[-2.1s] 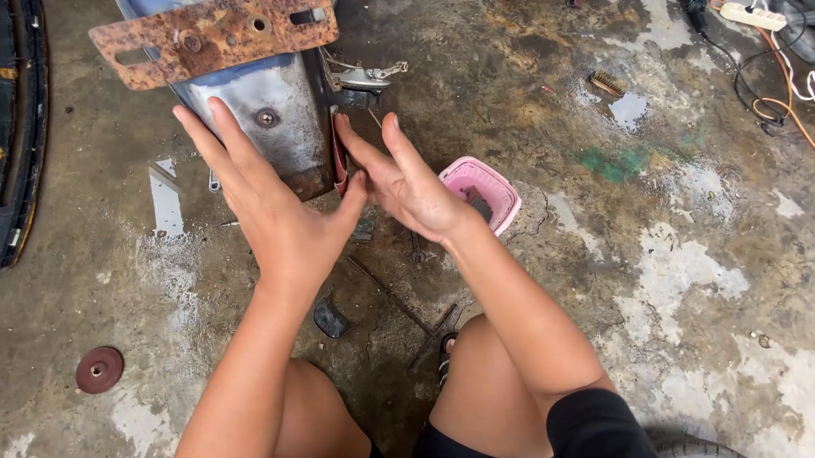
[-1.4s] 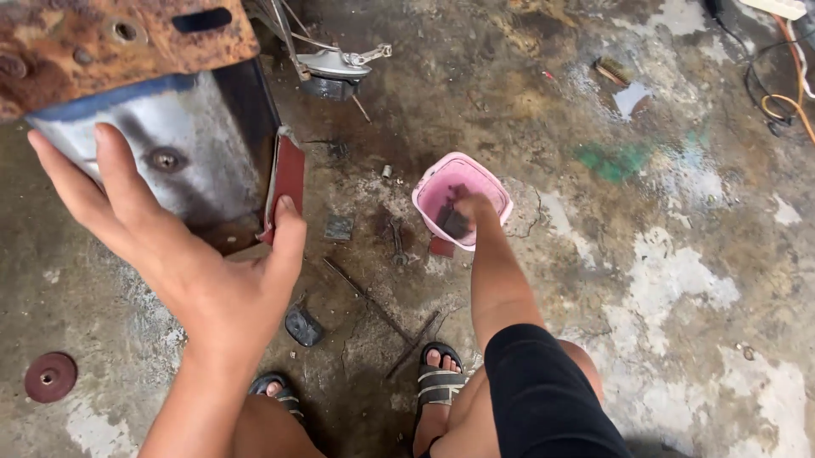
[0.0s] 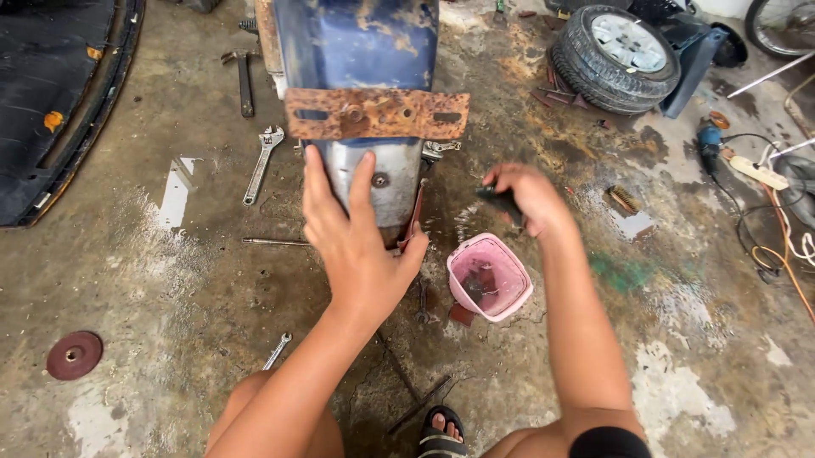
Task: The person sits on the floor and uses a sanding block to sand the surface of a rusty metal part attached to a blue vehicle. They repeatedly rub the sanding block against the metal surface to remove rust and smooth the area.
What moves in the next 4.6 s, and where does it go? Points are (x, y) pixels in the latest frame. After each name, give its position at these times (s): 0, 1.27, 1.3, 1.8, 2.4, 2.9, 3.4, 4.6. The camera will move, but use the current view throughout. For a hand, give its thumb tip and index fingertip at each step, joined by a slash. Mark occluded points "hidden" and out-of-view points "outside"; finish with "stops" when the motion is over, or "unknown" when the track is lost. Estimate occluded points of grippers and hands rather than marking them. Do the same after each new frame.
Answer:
dark grey sandpaper sheet: (500, 204) (474, 289) (473, 289) (486, 222) (496, 212) (492, 285) stops
left hand: (416, 225)/(365, 158) (403, 213)/(352, 169) (403, 213)/(353, 167) (413, 213)/(362, 164) (413, 216)/(364, 168) (418, 228)/(360, 171) (359, 199)/(291, 135) (356, 198)/(306, 147)
right hand: (503, 192)/(488, 188) (486, 283)/(496, 273) (482, 287)/(495, 275) (490, 227)/(489, 228) (510, 213)/(496, 201) (419, 235)/(419, 189) (384, 235)/(422, 164) (336, 237)/(419, 145)

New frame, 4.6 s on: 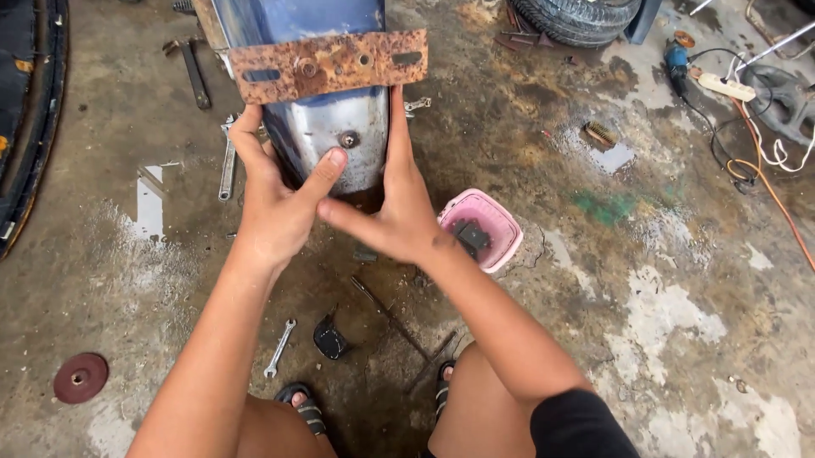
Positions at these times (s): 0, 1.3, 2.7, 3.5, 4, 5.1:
right hand: (321, 202)/(396, 89) (349, 216)/(401, 89) (318, 216)/(394, 90) (325, 202)/(404, 77) (352, 193)/(410, 96) (312, 234)/(406, 88)

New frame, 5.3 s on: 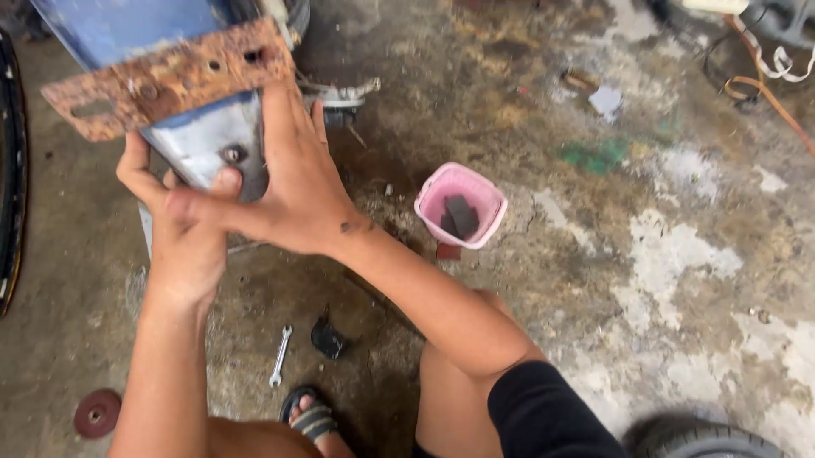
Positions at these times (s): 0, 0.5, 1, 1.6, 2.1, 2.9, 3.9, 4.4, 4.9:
folded red sandpaper: hidden hidden hidden hidden (252, 138) hidden (314, 186) (309, 195) (307, 187)
right hand: (185, 204)/(243, 130) (177, 174)/(240, 100) (167, 205)/(261, 76) (148, 204)/(271, 83) (141, 157)/(257, 62) (161, 144)/(238, 88) (233, 264)/(314, 152) (226, 296)/(317, 158) (238, 250)/(316, 155)

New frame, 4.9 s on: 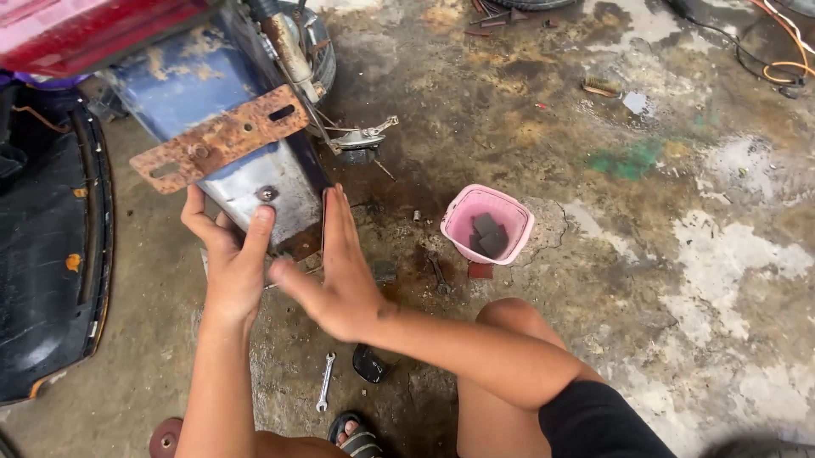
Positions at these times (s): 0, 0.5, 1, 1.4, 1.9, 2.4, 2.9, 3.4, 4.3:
folded red sandpaper: (323, 219) hidden hidden hidden hidden hidden (326, 213) (347, 200) (321, 232)
right hand: (269, 271)/(333, 193) (276, 259)/(333, 194) (264, 273)/(331, 206) (276, 245)/(330, 184) (254, 248)/(326, 182) (229, 265)/(321, 177) (313, 269)/(321, 169) (350, 217)/(333, 173) (273, 331)/(331, 206)

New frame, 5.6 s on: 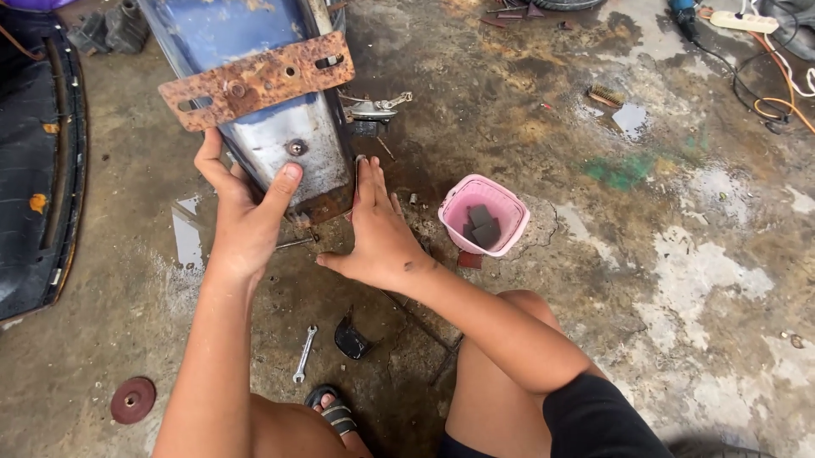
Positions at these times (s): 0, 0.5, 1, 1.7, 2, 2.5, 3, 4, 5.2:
folded red sandpaper: (354, 186) (354, 186) (357, 187) (352, 173) (349, 186) (350, 166) (366, 173) (384, 158) (360, 170)
right hand: (318, 262)/(367, 161) (311, 261)/(368, 163) (305, 282)/(368, 179) (298, 258)/(364, 151) (290, 281)/(361, 165) (305, 231)/(359, 138) (359, 203)/(351, 145) (375, 167)/(369, 143) (365, 185)/(362, 167)

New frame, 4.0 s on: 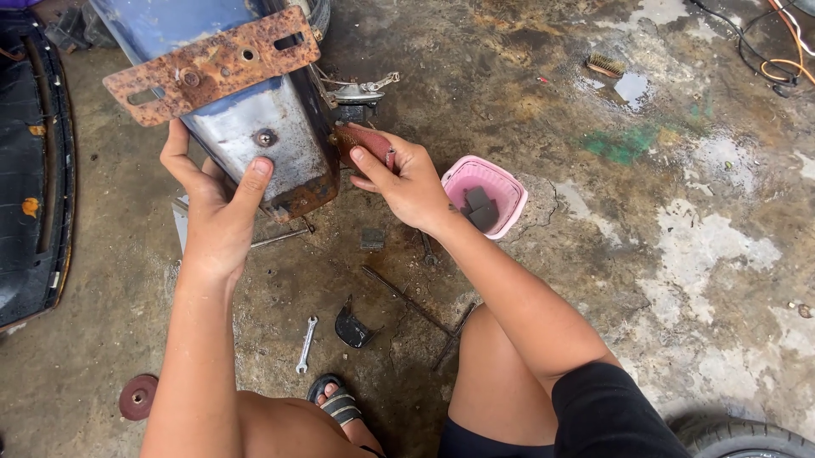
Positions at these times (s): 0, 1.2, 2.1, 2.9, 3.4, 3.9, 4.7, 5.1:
folded red sandpaper: (365, 144) (337, 158) (379, 205) (383, 233) (378, 244) (385, 232) (389, 236) (380, 228)
left hand: (263, 161)/(178, 124) (268, 163)/(185, 123) (367, 212)/(371, 187) (372, 218)/(379, 203) (363, 237)/(373, 224) (360, 245)/(371, 218) (371, 286)/(374, 219) (354, 253)/(363, 190)
right hand: (356, 154)/(349, 128) (344, 173)/(339, 155) (389, 208)/(379, 188) (390, 198)/(377, 207) (386, 219)/(377, 217) (377, 253)/(355, 238) (389, 245)/(362, 221) (390, 241)/(344, 196)

